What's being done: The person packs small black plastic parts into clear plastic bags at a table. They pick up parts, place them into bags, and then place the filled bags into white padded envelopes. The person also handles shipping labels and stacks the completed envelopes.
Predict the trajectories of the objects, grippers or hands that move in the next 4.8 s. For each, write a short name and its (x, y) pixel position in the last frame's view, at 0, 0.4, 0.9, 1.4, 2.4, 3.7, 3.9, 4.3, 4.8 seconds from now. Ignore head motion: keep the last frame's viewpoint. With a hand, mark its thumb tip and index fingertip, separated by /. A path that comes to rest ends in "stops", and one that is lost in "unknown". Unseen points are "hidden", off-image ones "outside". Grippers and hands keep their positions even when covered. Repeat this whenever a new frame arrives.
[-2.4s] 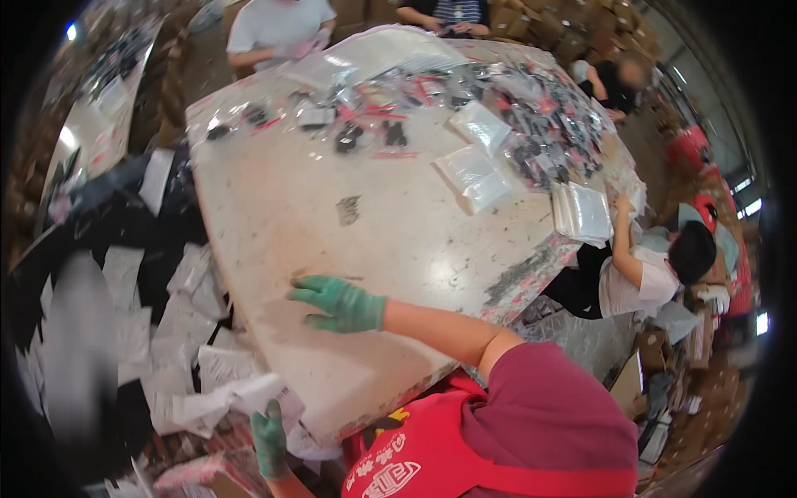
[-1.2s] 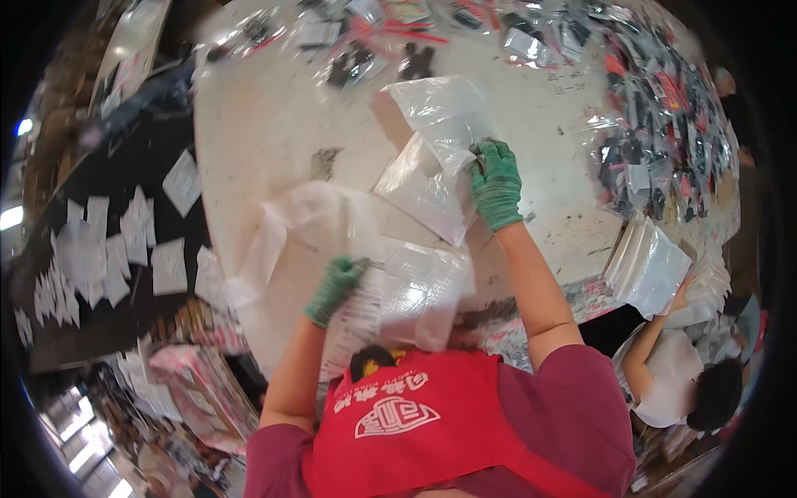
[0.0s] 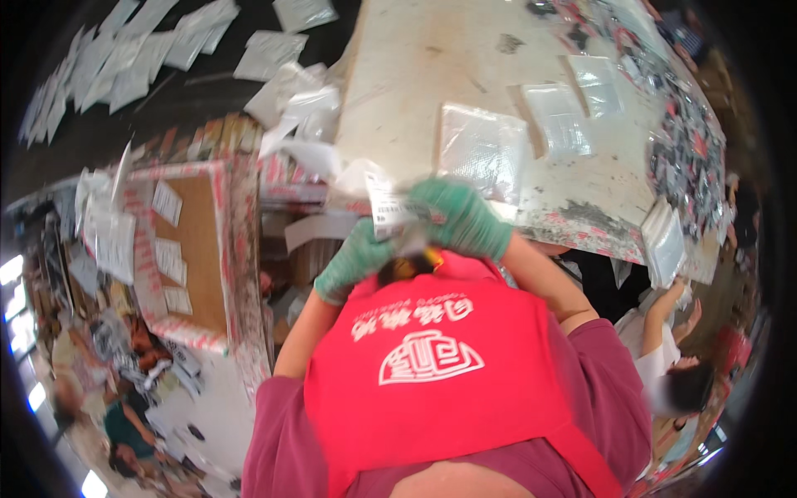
strip of shipping labels: (389, 209) (372, 243) (419, 205) (473, 199) (516, 127) (507, 104) (535, 122) (497, 153) (540, 157)
white padded envelope: (557, 120) (557, 120) (557, 120) (557, 120) (557, 120) (557, 120) (557, 120) (557, 120) (548, 158)
white padded envelope: (594, 85) (594, 85) (594, 85) (594, 85) (594, 85) (594, 85) (594, 85) (594, 85) (578, 117)
left hand: (406, 239)/(412, 228) (373, 249)/(377, 239) (406, 174)/(426, 186) (455, 221)/(457, 210) (517, 176)/(513, 172) (495, 86)/(487, 91) (527, 145)/(525, 138) (507, 156)/(502, 155) (556, 187)/(558, 185)
right hand: (414, 212)/(405, 188) (506, 176)/(507, 151) (450, 189)/(456, 158) (534, 197)/(525, 182) (540, 133)/(535, 114) (517, 75)/(512, 47) (536, 99)/(537, 79) (602, 130)/(595, 119) (572, 93)/(591, 84)

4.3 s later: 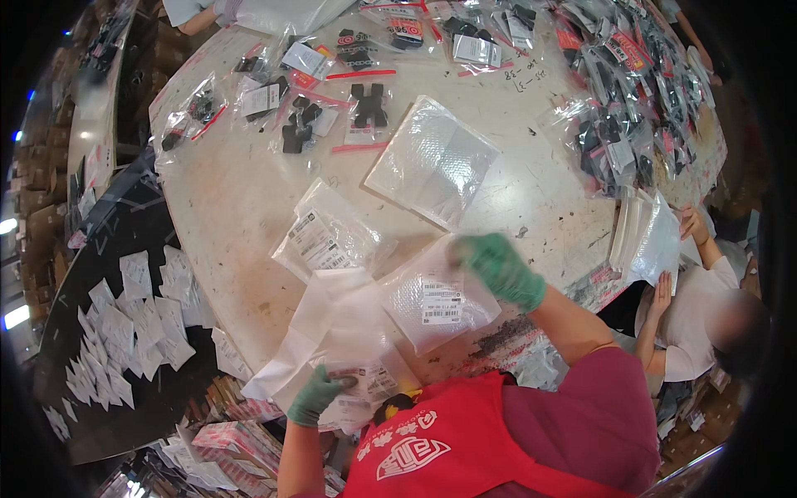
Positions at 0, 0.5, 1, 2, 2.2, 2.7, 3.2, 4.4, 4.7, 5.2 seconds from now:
strip of shipping labels: (355, 380) (437, 292) (295, 426) (231, 457) (210, 455) (276, 460) (317, 460) (366, 398) (417, 329) (323, 409)
white padded envelope: (380, 380) (380, 380) (210, 365) hidden hidden hidden hidden hidden hidden hidden
white padded envelope: (436, 296) (448, 284) (223, 308) hidden hidden hidden hidden hidden hidden hidden
white padded envelope: (431, 162) (448, 217) (249, 285) hidden hidden hidden hidden hidden hidden hidden
white padded envelope: (330, 237) (330, 237) (188, 303) hidden hidden hidden hidden hidden hidden hidden
white padded envelope: hidden hidden hidden (375, 318) (375, 318) (375, 318) (375, 318) (408, 295) (413, 288) (298, 370)
white padded envelope: hidden hidden hidden hidden hidden (394, 47) (394, 47) (394, 47) (394, 47) (419, 95)
white padded envelope: hidden hidden hidden (303, 415) (272, 393) hidden hidden hidden hidden hidden
white label backing strip: hidden hidden hidden hidden hidden (210, 384) (226, 311) (210, 359) stops
left hand: (363, 378)/(368, 366) (467, 319)/(473, 308) (263, 353)/(258, 337) (224, 465)/(218, 455) (212, 459)/(206, 448) (301, 454)/(297, 434) (300, 459)/(319, 448) (374, 406)/(374, 388) (443, 326)/(433, 304) (310, 377)/(301, 364)
right hand: (456, 264)/(444, 247) (424, 191)/(441, 147) (258, 269)/(266, 233) (305, 415)/(310, 401) (272, 388)/(280, 383) (287, 457)/(260, 453) (217, 367)/(194, 355) (378, 351)/(368, 317) (398, 192)/(402, 154) (475, 137)/(458, 111)

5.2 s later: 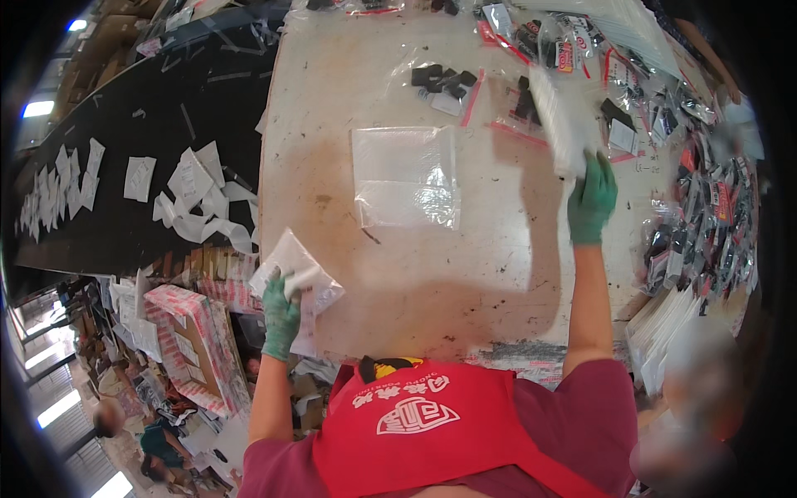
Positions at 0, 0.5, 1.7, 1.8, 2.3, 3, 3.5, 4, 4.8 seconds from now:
strip of shipping labels: (303, 326) (364, 299) (336, 332) (342, 331) (395, 336) (383, 320) (344, 326) (283, 343) (373, 324)
white padded envelope: (405, 177) (417, 205) (417, 277) (421, 271) (413, 301) (413, 301) (343, 310) hidden hidden
white padded envelope: (563, 118) (514, 235) (514, 235) (514, 235) (514, 235) (509, 265) (464, 276) hidden hidden
left hand: (308, 289)/(304, 272) (399, 242)/(391, 218) (335, 345)/(338, 337) (338, 340)/(343, 334) (401, 371)/(408, 358) (391, 358)/(392, 347) (348, 349)/(348, 330) (270, 344)/(272, 319) (360, 357)/(368, 343)
right hand: (579, 177)/(584, 152) (468, 321)/(476, 299) (383, 304)/(402, 269) (389, 293)/(409, 258) (413, 375)/(410, 358) (498, 265)/(513, 225) (433, 323)/(431, 300) (263, 348)/(248, 328) (596, 254)/(602, 235)

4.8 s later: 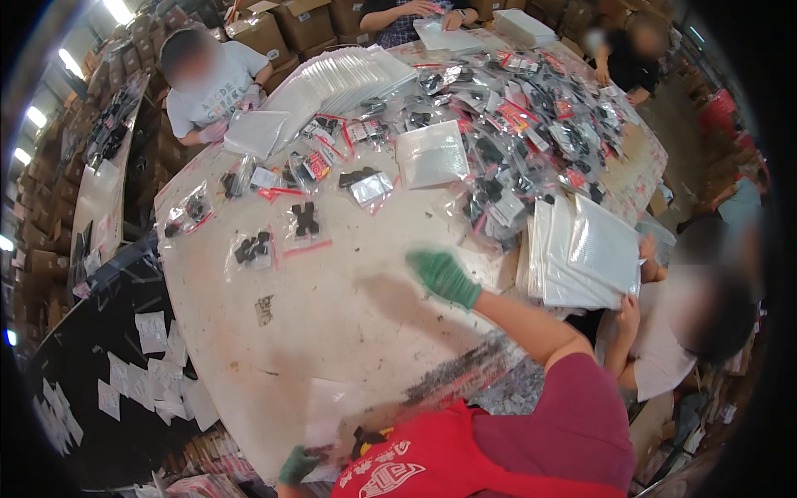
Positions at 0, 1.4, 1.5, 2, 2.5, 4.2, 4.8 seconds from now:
strip of shipping labels: (324, 430) (307, 465) (305, 475) (283, 442) (329, 441) (309, 442) (306, 446)
white padded envelope: hidden hidden hidden hidden (255, 251) (322, 329) (190, 411)
left hand: (329, 457)/(330, 445) (286, 440)/(288, 428) (270, 449)/(275, 433) (317, 466)/(321, 458) (333, 459)/(332, 449) (320, 447)/(320, 439) (294, 438)/(309, 430)
right hand: (409, 279)/(398, 265) (242, 475)/(220, 471) (252, 473)/(231, 463) (305, 463)/(289, 451) (380, 404)/(376, 402) (326, 335)/(319, 298) (302, 422)/(282, 404)

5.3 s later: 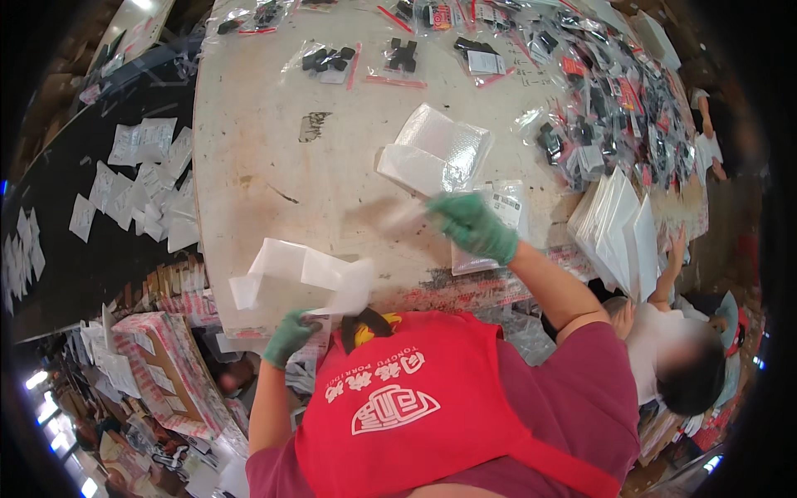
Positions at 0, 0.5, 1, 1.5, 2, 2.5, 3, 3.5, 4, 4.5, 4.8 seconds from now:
strip of shipping labels: (334, 299) (320, 305) (307, 301) (224, 313) (215, 344) (317, 311) (303, 318) (288, 308) (283, 296) (319, 309) (320, 278)
white padded envelope: (489, 227) (489, 227) (489, 227) (139, 286) hidden hidden hidden hidden hidden hidden hidden
white padded envelope: (435, 152) (441, 147) (253, 172) hidden hidden hidden hidden hidden hidden hidden hidden
white padded envelope: hidden hidden hidden (501, 210) (501, 210) (501, 210) (493, 198) (326, 197) (173, 204) stops
white padded envelope: hidden hidden hidden hidden hidden hidden hidden (369, 45) (369, 45) (366, 172) (364, 166)
left hand: (324, 318)/(326, 306) (331, 319)/(334, 314) (315, 319)/(315, 314) (218, 315)/(234, 309) (198, 327)/(217, 316) (330, 320)/(339, 310) (305, 328)/(308, 318) (284, 305)/(290, 305) (307, 325)/(314, 315) (319, 310)/(324, 302) (321, 259)/(328, 263)
right hand: (433, 227)/(420, 211) (421, 185)/(417, 147) (395, 165)/(420, 126) (207, 215)/(210, 178) (244, 288)/(250, 281) (333, 317)/(330, 291) (488, 216)/(502, 197) (363, 191)/(385, 171) (301, 294)/(291, 275) (368, 209)/(375, 185) (348, 180)/(361, 140)

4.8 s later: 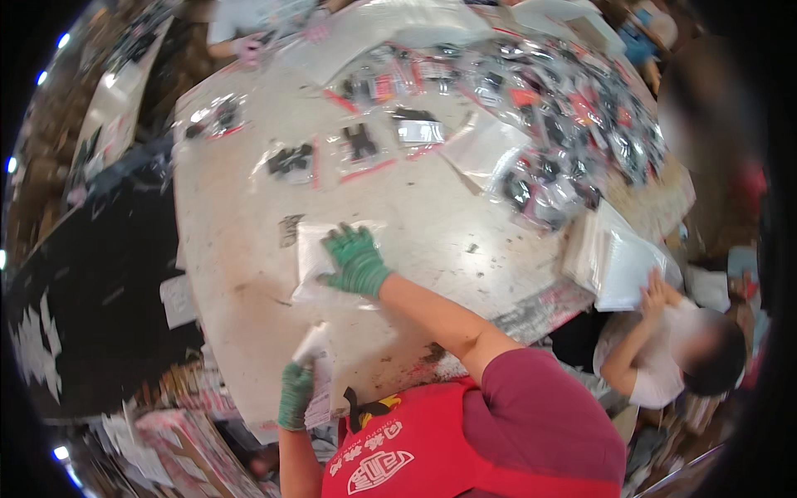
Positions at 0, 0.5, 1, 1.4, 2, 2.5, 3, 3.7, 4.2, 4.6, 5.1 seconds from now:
strip of shipping labels: (316, 373) (388, 354) (350, 352) (356, 331) (404, 328) (377, 290) (349, 352) (241, 444) (267, 465) (283, 367) (285, 362)
white padded envelope: (336, 261) (342, 256) (342, 256) (342, 256) (342, 256) (342, 256) (292, 286) hidden hidden hidden hidden
white padded envelope: hidden (475, 111) (477, 124) (433, 182) (426, 192) (420, 197) (399, 280) hidden hidden hidden hidden
white padded envelope: (486, 149) (486, 149) (486, 149) (486, 149) (486, 149) (486, 160) (452, 201) hidden hidden hidden hidden
white label backing strip: hidden hidden hidden hidden hidden hidden hidden (189, 395) (193, 287) (217, 256) (217, 256)
left hand: (314, 357)/(322, 357) (392, 356)/(393, 350) (354, 357)/(355, 346) (353, 302)/(357, 294) (410, 332)/(410, 321) (401, 224)/(400, 221) (361, 294)/(350, 287) (239, 432)/(251, 429) (254, 466)/(262, 458) (217, 383)/(206, 372) (265, 282)/(258, 269)
right hand: (324, 278)/(328, 237) (400, 337)/(389, 321) (443, 141)/(451, 114) (403, 244)/(408, 205) (425, 307)/(415, 290) (465, 175)/(467, 138) (438, 212)/(461, 181) (219, 423)/(210, 418) (171, 358)/(148, 345) (265, 327)/(265, 321) (277, 318)/(279, 301)

